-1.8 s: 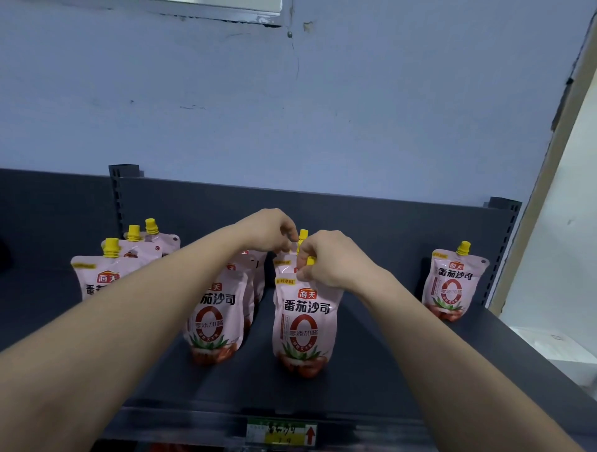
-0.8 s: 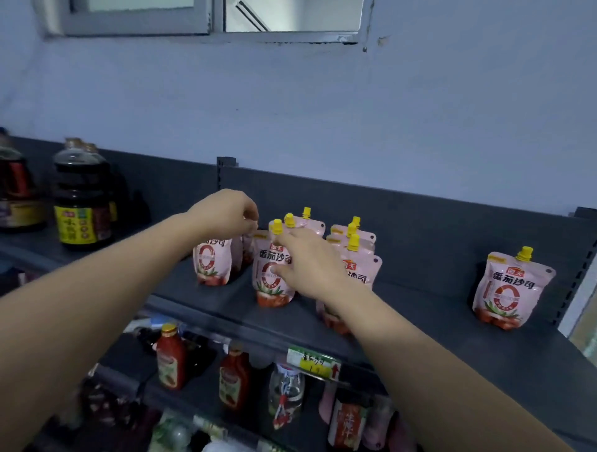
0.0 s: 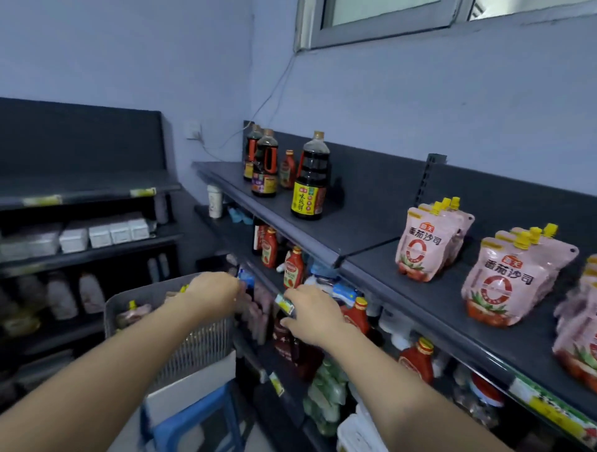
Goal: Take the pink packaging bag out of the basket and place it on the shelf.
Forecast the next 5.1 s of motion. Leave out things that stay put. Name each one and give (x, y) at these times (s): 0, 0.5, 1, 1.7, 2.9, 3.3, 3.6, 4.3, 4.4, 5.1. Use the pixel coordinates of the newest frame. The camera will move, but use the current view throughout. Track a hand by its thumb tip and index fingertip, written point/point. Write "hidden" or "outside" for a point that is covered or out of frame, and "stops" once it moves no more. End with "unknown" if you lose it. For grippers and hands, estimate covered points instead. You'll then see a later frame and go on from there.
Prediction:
pink ketchup pouch: hidden (174, 308) (174, 308) (174, 308) (179, 297) (190, 276) (213, 271) (331, 289) (358, 299) outside
pink ketchup pouch: hidden (196, 319) (196, 319) (196, 319) (193, 287) (218, 272) (245, 276) (374, 316) (406, 331) outside
left hand: (240, 298)/(237, 294) (150, 305)/(148, 305) (145, 313)/(143, 313) (127, 335)/(129, 340) (176, 295)/(178, 291) (193, 262)/(193, 265) (218, 251)/(216, 251) (344, 263)/(344, 260) (371, 269)/(375, 267) outside
right hand: (281, 318)/(287, 297) (204, 316)/(212, 304) (197, 302)/(199, 297) (181, 321)/(185, 317) (195, 277)/(195, 276) (221, 260)/(223, 261) (249, 255)/(251, 264) (384, 281)/(391, 305) (417, 295)/(425, 320) outside

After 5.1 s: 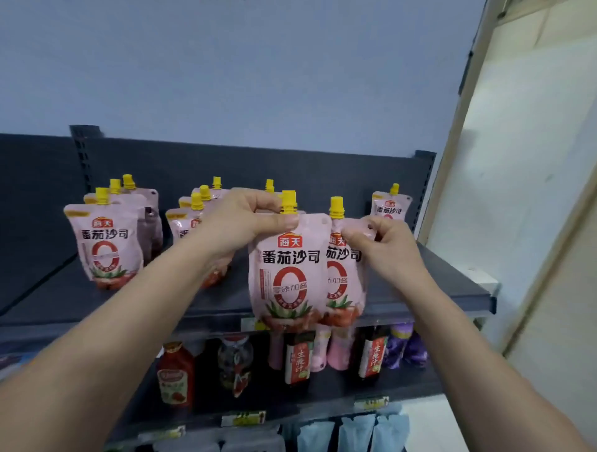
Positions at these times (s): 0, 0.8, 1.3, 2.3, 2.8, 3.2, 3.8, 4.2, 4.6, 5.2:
pink ketchup pouch: (289, 272) (343, 202) (336, 217) (324, 204) (323, 202) (325, 200) (371, 202) (371, 202) hidden hidden
pink ketchup pouch: (343, 272) (386, 239) (371, 241) (339, 230) (338, 229) (340, 229) (384, 241) (384, 241) hidden hidden
left hand: (298, 226)/(295, 218) (355, 170)/(350, 172) (340, 196)/(334, 196) (329, 188)/(328, 189) (328, 188)/(329, 190) (330, 187)/(328, 189) (295, 174)/(283, 171) (146, 281)/(114, 267) outside unknown
right hand: (344, 229)/(353, 243) (392, 213)/(394, 219) (374, 217)/(378, 227) (338, 207)/(335, 206) (339, 204)/(335, 202) (340, 205)/(336, 203) (313, 206)/(308, 178) (223, 296)/(210, 263) outside outside

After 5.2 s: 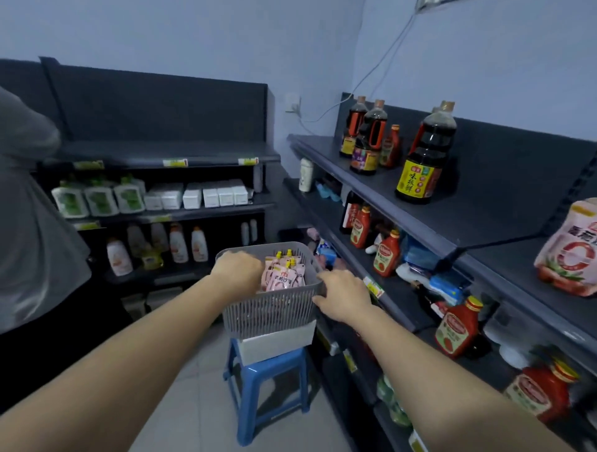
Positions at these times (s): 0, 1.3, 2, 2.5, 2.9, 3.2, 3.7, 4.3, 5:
pink ketchup pouch: hidden (251, 286) (253, 281) (272, 263) (294, 247) (316, 226) (385, 213) outside outside
pink ketchup pouch: (281, 281) (281, 281) (277, 288) (292, 266) (320, 253) (344, 243) (406, 238) outside hidden
left hand: (260, 276)/(260, 269) (238, 282)/(239, 282) (247, 276)/(248, 277) (265, 256)/(266, 259) (295, 235)/(294, 226) (328, 213)/(316, 204) (407, 188)/(395, 190) outside unknown
right hand: (311, 295)/(317, 277) (285, 272)/(290, 270) (285, 284)/(286, 282) (297, 259)/(298, 260) (326, 239)/(326, 240) (353, 226)/(353, 226) (427, 218)/(426, 216) outside unknown

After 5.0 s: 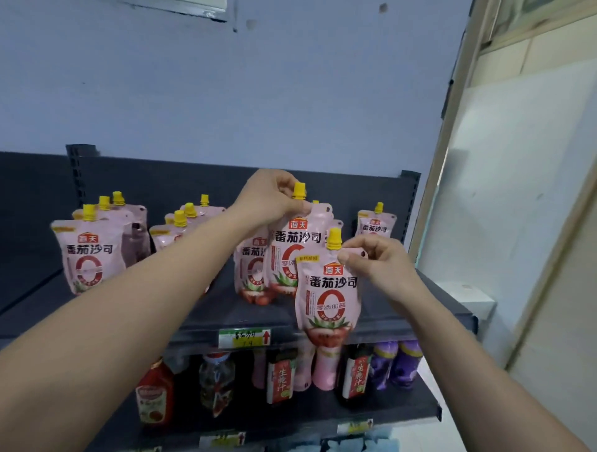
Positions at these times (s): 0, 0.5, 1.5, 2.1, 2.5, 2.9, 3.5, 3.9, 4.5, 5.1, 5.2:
pink ketchup pouch: (291, 253) (316, 249) (336, 261) stops
pink ketchup pouch: (329, 298) (357, 266) (381, 261) (390, 253) (388, 254) (385, 246) (380, 244) (383, 241) (384, 250) stops
left hand: (312, 211)/(304, 200) (334, 221)/(326, 212) (344, 217)/(338, 212) (372, 213)/(369, 206) (362, 216)/(367, 217) (357, 218)/(358, 218) (355, 218)/(354, 218) (356, 211)/(351, 208) (327, 183)/(318, 178) (336, 198)/(327, 191) (343, 203)/(335, 196)
right hand: (337, 255)/(338, 253) (361, 236)/(365, 234) (376, 235)/(377, 234) (385, 234)/(387, 230) (391, 235)/(389, 233) (387, 231)/(387, 226) (382, 228)/(381, 223) (383, 222)/(386, 208) (349, 212)/(347, 192) (361, 229)/(361, 215) (366, 233)/(367, 221)

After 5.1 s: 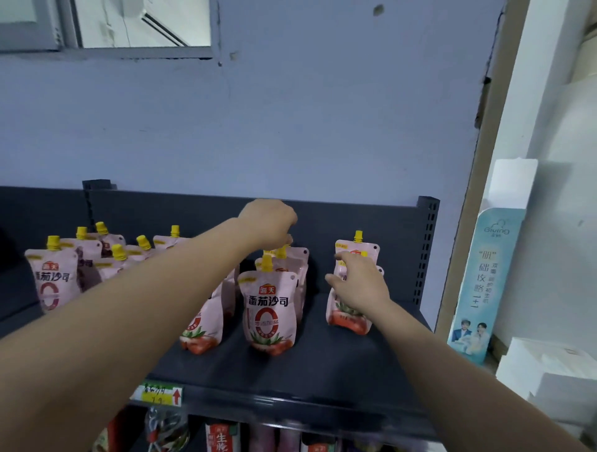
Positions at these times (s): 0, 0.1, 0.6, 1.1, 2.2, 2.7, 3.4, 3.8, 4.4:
pink ketchup pouch: (347, 308) (347, 308) (352, 294) (351, 296) (349, 295) (349, 297) (348, 296) (347, 295) (351, 293)
left hand: (289, 234)/(285, 225) (304, 239)/(301, 230) (340, 251)/(335, 249) (342, 248)/(341, 250) (332, 253)/(335, 255) (331, 254)/(334, 256) (334, 254)/(338, 252) (329, 250)/(333, 244) (253, 210)/(258, 190)
right hand: (327, 273)/(336, 254) (338, 278)/(347, 262) (352, 287)/(371, 267) (371, 281)/(373, 273) (366, 274)/(369, 275) (367, 277)/(369, 278) (360, 278)/(370, 264) (360, 276)/(376, 255) (282, 246)/(290, 214)

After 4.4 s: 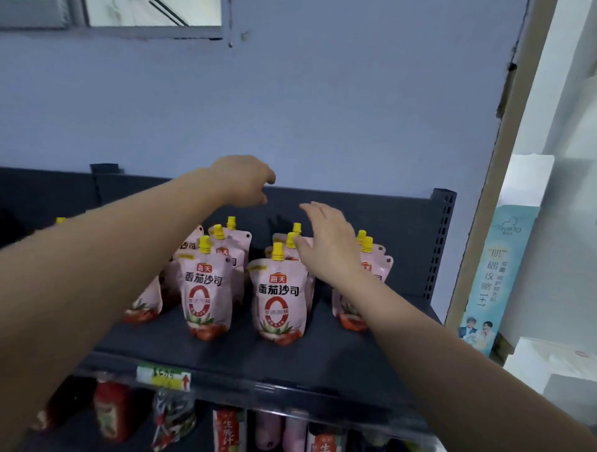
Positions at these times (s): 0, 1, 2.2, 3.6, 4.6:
left hand: (266, 196)/(272, 176) outside outside outside outside
right hand: (295, 234)/(304, 202) outside outside outside outside

